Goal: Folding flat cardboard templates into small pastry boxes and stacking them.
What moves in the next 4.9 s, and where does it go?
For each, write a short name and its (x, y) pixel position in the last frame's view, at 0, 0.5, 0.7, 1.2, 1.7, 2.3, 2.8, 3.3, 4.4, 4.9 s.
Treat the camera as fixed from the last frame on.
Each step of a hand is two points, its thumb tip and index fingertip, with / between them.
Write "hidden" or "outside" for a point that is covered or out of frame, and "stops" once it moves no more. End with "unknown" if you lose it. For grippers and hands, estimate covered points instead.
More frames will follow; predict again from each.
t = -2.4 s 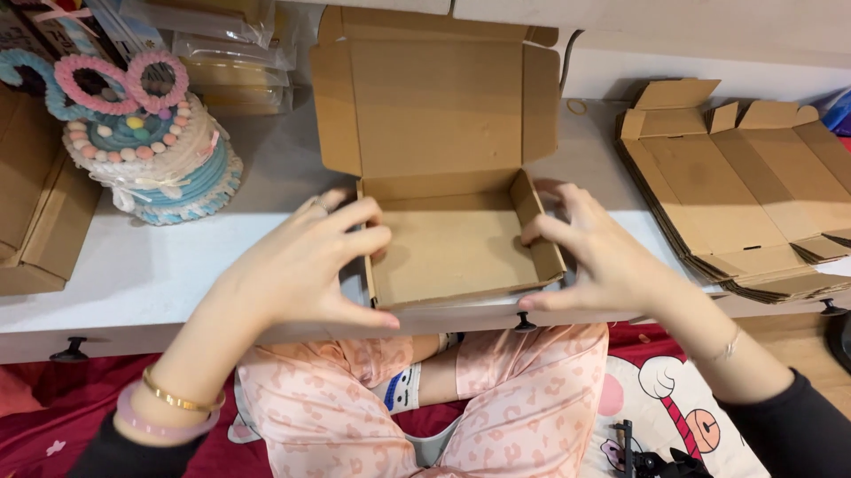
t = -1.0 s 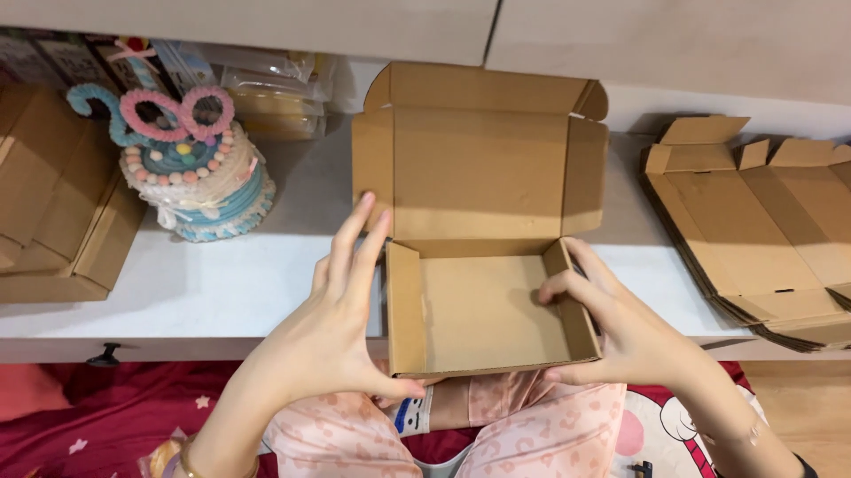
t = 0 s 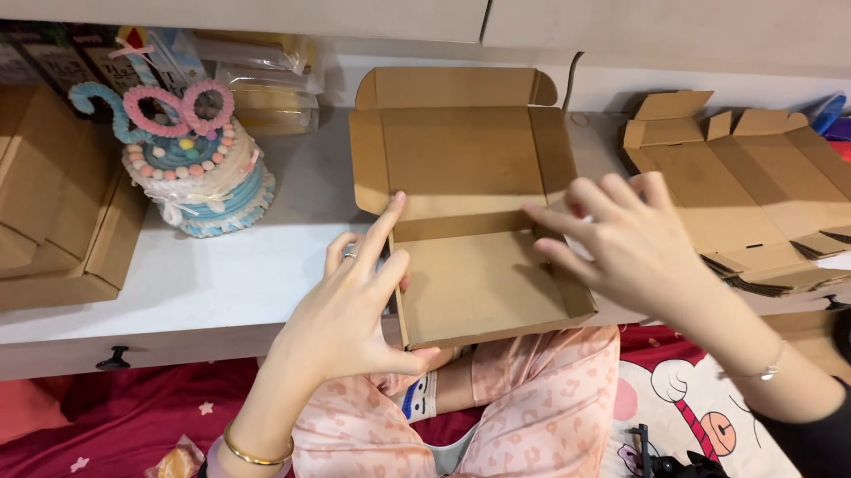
brown cardboard pastry box: (476, 228) (478, 233) (476, 227) (495, 230) (502, 253) (515, 247) (513, 242) (506, 236) (497, 236) (506, 281)
left hand: (440, 358)/(388, 302) (437, 361)/(405, 279) (437, 365)/(416, 209) (443, 359)/(408, 306) (448, 363)/(433, 286) (456, 349)/(428, 284) (452, 347)/(400, 208) (403, 280)/(402, 186) (399, 255)/(412, 183) (427, 377)/(424, 224)
right hand: (537, 250)/(530, 203) (439, 143)/(427, 111) (526, 163)/(536, 105) (584, 180)/(646, 100) (598, 246)/(602, 205) (580, 257)/(598, 201) (584, 254)/(596, 216) (581, 253)/(612, 186) (561, 287)/(586, 201) (560, 315)/(570, 219)

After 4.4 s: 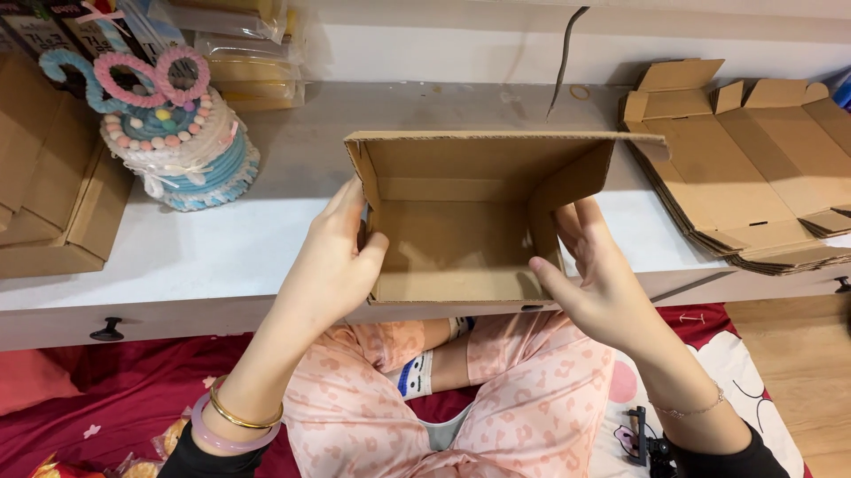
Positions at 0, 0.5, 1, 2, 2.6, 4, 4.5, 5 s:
brown cardboard pastry box: (472, 215) (480, 261) (494, 223) (506, 206) (510, 201) (505, 201) (479, 224) (502, 230)
left hand: (371, 234)/(384, 161) (397, 354)/(394, 202) (416, 263)/(407, 182) (407, 226)/(364, 173) (418, 210)/(378, 165) (418, 210)/(395, 183) (553, 261)/(536, 230) (503, 250)/(501, 248)
right hand: (540, 268)/(566, 179) (537, 296)/(549, 197) (543, 268)/(575, 184) (569, 233)/(639, 161) (564, 228)/(646, 157) (624, 199)/(611, 182) (590, 248)/(591, 244) (597, 270)/(595, 272)

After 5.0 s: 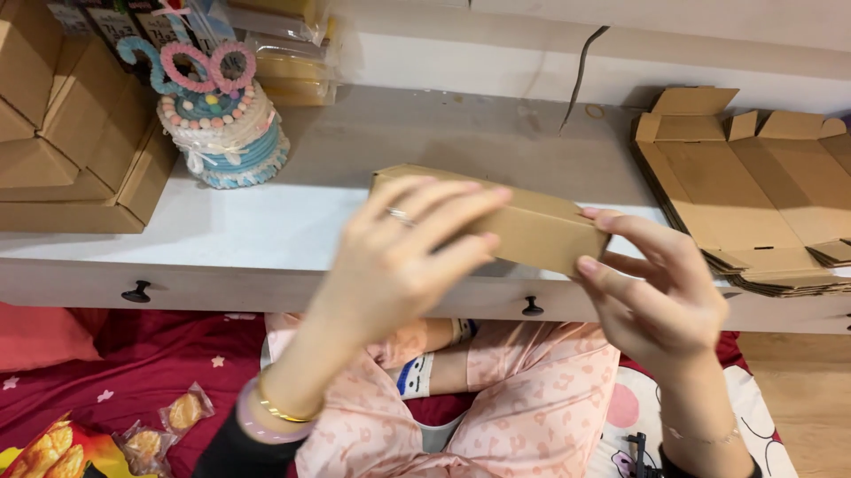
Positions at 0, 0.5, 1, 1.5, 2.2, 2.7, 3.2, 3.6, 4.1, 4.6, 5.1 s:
brown cardboard pastry box: (499, 223) (495, 190) (532, 235) (487, 198) (530, 234) (523, 190) (549, 260) (398, 255) outside outside hidden
left hand: (497, 240)/(496, 238) (501, 275)/(513, 250) (484, 252)/(505, 245) (527, 284)/(551, 255) (411, 224)/(426, 214) (551, 303)/(577, 277) (462, 249)/(466, 249) (403, 315)/(447, 344) outside (42, 139)/outside (305, 248)/(226, 191)
right hand: (586, 268)/(583, 270) (558, 262)/(583, 246) (599, 252)/(594, 242) (573, 243)/(611, 280) (622, 253)/(623, 215) (554, 280)/(573, 292) (592, 282)/(603, 253) (533, 303)/(547, 309) (550, 284)/(551, 285) (572, 309)/(569, 306) (742, 294)/(773, 251)

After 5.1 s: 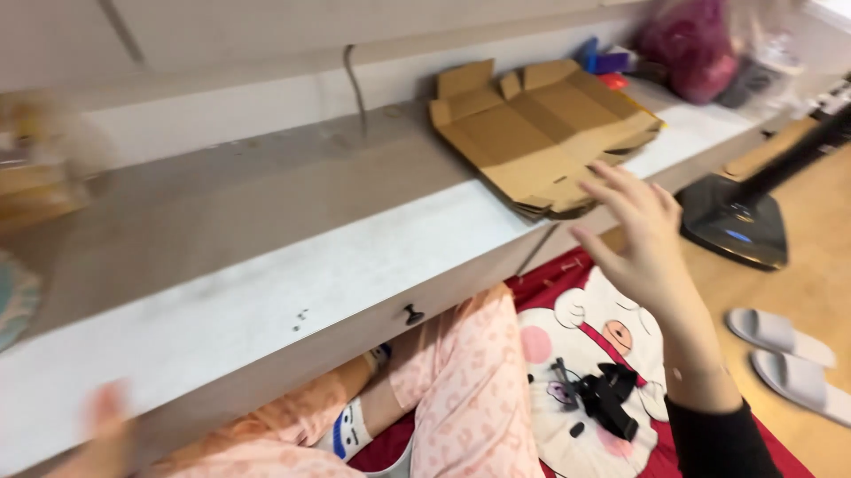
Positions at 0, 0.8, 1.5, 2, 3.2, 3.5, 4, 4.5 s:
flat cardboard box template: (548, 133) (578, 122) (570, 150) (374, 241) (326, 260) (336, 265) (349, 268) (349, 254)
left hand: (168, 376)/(23, 366) (323, 321)/(290, 269) (369, 315)/(343, 257) (295, 365)/(319, 326) (369, 327)/(315, 273) (326, 345)/(237, 289) (336, 244)/(314, 181) (291, 234)/(250, 193)
right hand: (573, 230)/(577, 187) (602, 189)/(609, 186) (704, 209)/(671, 231) (343, 376)/(329, 375) (357, 305)/(328, 269) (405, 293)/(389, 237) (333, 220)/(317, 213) (386, 185)/(377, 158)

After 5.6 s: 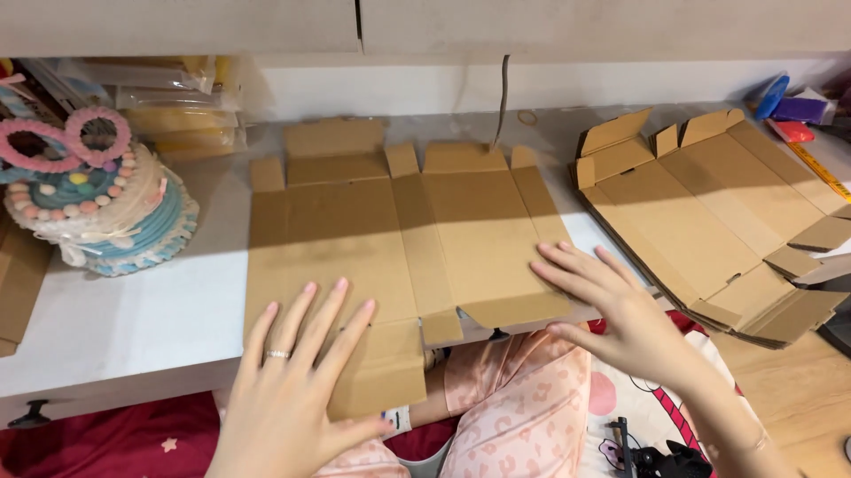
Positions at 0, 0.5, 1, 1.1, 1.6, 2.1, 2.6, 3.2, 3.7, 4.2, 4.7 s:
flat cardboard box template: (419, 246) (508, 268) (523, 262) (483, 282) (414, 272) (422, 247) (416, 250) (424, 248) (434, 248) (419, 248) (422, 244)
left hand: (394, 428)/(370, 306) outside/(359, 389) (333, 409)/outside (325, 415)/(319, 423) (298, 369)/(294, 417) (404, 330)/(368, 256) (431, 305)/(368, 223) (440, 227)/(396, 138) (388, 254)/(360, 189) (401, 307)/(362, 239) (399, 307)/(355, 237)
right hand: (561, 319)/(534, 265) (711, 279)/(844, 248) (677, 190)/(722, 144) (597, 204)/(618, 161) (467, 191)/(488, 163) (466, 172)/(502, 139) (468, 253)/(460, 203) (404, 171)/(403, 142) (481, 156)/(474, 130) (378, 156)/(345, 140) (494, 157)/(460, 123)

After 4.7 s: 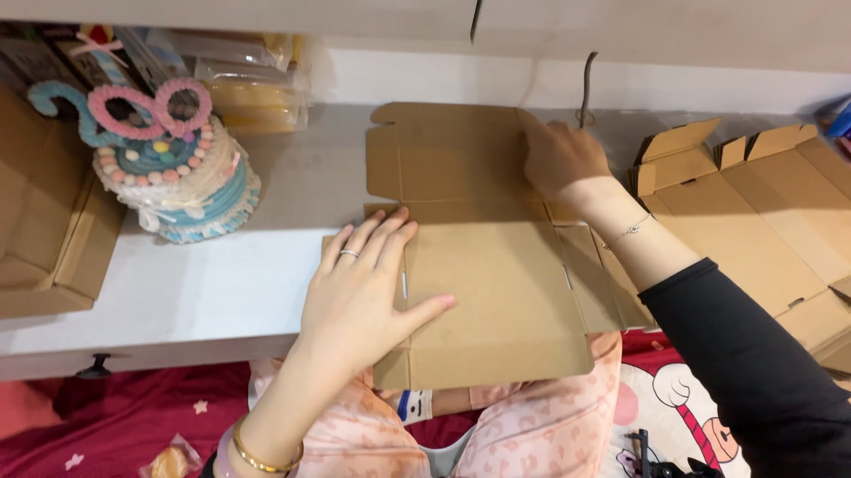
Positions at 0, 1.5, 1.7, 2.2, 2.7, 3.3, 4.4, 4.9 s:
flat cardboard box template: (472, 239) (448, 241) (450, 244) (449, 243) (452, 242) (454, 247) (461, 245) (685, 265)
left hand: (451, 301)/(411, 226) (383, 296)/(359, 227) (366, 277)/(361, 231) (365, 284)/(356, 233) (410, 372)/(378, 305) (359, 362)/(328, 294) (242, 318)/(208, 244) (391, 231)/(313, 167)
right hand: (552, 155)/(518, 118) (562, 237)/(539, 230) (457, 328)/(436, 304) (568, 335)/(550, 316) (583, 330)/(560, 294) (608, 322)/(581, 279) (574, 370)/(512, 298) (756, 446)/(786, 393)

